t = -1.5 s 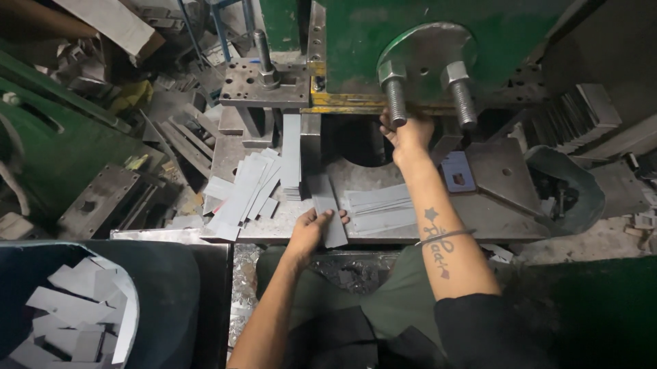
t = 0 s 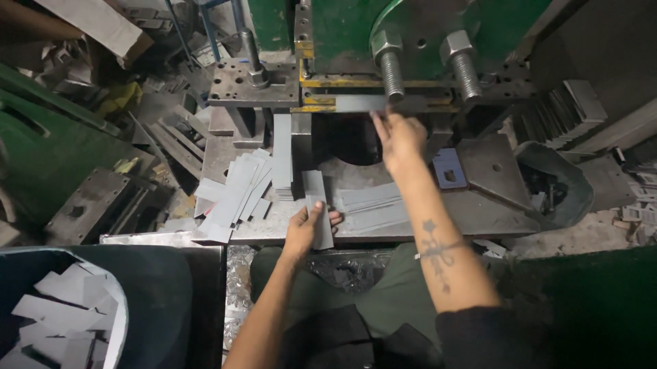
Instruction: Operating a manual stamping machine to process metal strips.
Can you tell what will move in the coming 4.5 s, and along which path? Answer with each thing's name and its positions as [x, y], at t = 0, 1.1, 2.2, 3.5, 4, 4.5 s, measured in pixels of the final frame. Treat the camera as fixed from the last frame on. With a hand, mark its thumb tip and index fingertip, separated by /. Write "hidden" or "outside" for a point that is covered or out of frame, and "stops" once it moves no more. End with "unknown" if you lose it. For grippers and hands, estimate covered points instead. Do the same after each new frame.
grey metal strip: [376, 103] [372, 96] [383, 130] hidden hidden hidden
right hand: [391, 111]/[395, 115] [388, 101]/[393, 106] [394, 134]/[393, 134] [388, 109]/[391, 109] [387, 110]/[392, 107] [388, 105]/[396, 105]

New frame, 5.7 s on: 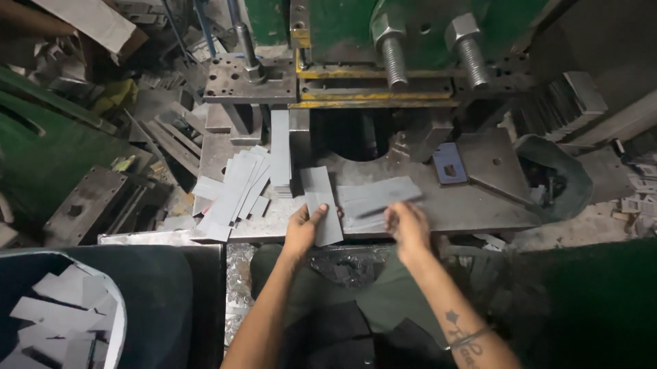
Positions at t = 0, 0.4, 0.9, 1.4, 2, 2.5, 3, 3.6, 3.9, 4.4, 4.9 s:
grey metal strip: hidden [333, 206] [377, 129] [371, 96] [370, 91] [369, 91] [375, 108] [382, 130] [385, 209] hidden hidden
grey metal strip: hidden hidden hidden hidden hidden hidden hidden hidden hidden [341, 195] [368, 91]
right hand: [392, 205]/[391, 210] [356, 201]/[359, 202] [388, 130]/[392, 135] [382, 100]/[387, 99] [382, 96]/[383, 98] [386, 95]/[395, 99] [388, 104]/[396, 105] [391, 135]/[396, 135] [392, 218]/[396, 219] [344, 190]/[346, 189] [383, 101]/[395, 99]

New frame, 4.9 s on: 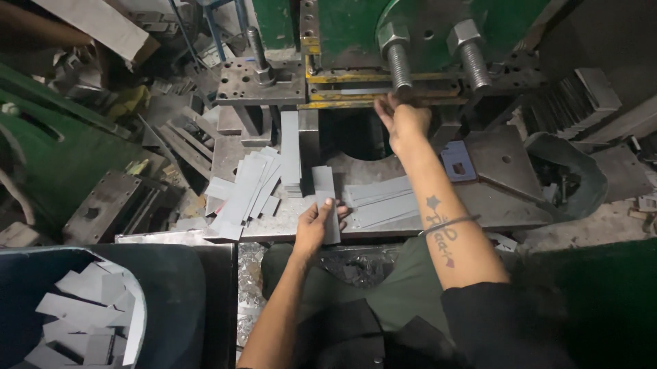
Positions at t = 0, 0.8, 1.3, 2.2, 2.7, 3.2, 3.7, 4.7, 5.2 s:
grey metal strip: [378, 91] [378, 92] [384, 131] [396, 205] hidden hidden hidden hidden hidden
grey metal strip: hidden hidden hidden [342, 206] [379, 91] [379, 90] [380, 91] [395, 207] [395, 207]
right hand: [393, 101]/[405, 99] [394, 96]/[402, 101] [403, 98]/[412, 96] [348, 202]/[349, 201] [391, 94]/[398, 93] [397, 100]/[394, 95] [394, 96]/[395, 96] [398, 215]/[402, 216] [337, 203]/[339, 203]

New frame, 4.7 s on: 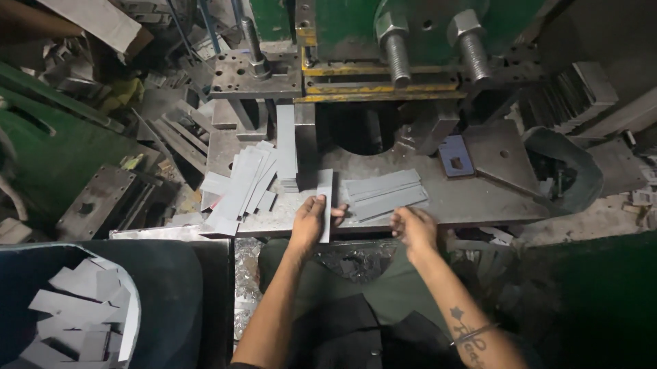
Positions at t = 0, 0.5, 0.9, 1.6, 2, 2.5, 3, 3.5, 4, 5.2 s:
grey metal strip: [324, 205] [330, 205] [383, 99] [376, 86] [379, 91] [383, 98] [393, 204] hidden hidden hidden
left hand: [320, 194]/[328, 202] [329, 195]/[336, 204] [318, 189]/[333, 201] [321, 191]/[335, 201] [320, 191]/[333, 201] [321, 191]/[333, 201] [334, 192]/[341, 207] [388, 231]/[372, 182] [385, 221]/[374, 184] [308, 135]/[293, 135]
right hand: [396, 210]/[399, 211] [334, 198]/[336, 198] [390, 107]/[398, 108] [390, 89]/[398, 90] [394, 97]/[402, 92] [393, 102]/[398, 104] [401, 208]/[399, 214] [397, 217]/[406, 178] [395, 216]/[404, 185] [423, 177]/[428, 176]

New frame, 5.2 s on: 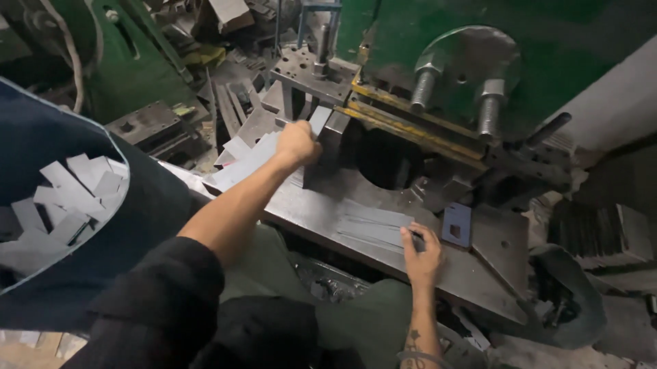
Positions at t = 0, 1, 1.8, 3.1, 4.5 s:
thick bundle of grey metal strips: [314, 130] [286, 239] [289, 283] [286, 254] [293, 227]
left hand: [318, 147]/[306, 141] [280, 251]/[290, 248] [292, 315]/[283, 299] [295, 257]/[286, 259] [309, 232]/[298, 227]
right hand: [403, 230]/[409, 231] [426, 251]/[412, 250] [274, 276]/[283, 277] [290, 254]/[290, 260] [403, 165]/[409, 172]

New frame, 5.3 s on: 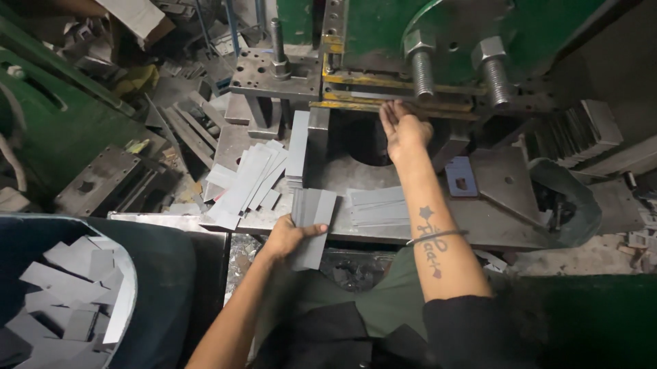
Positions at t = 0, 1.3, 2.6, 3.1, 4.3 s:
grey metal strip: hidden hidden [384, 97] [387, 96] [393, 108]
right hand: [397, 103]/[400, 103] [431, 105]/[415, 107] [402, 104]/[409, 105] [403, 104]/[408, 102] [405, 116]/[413, 118]

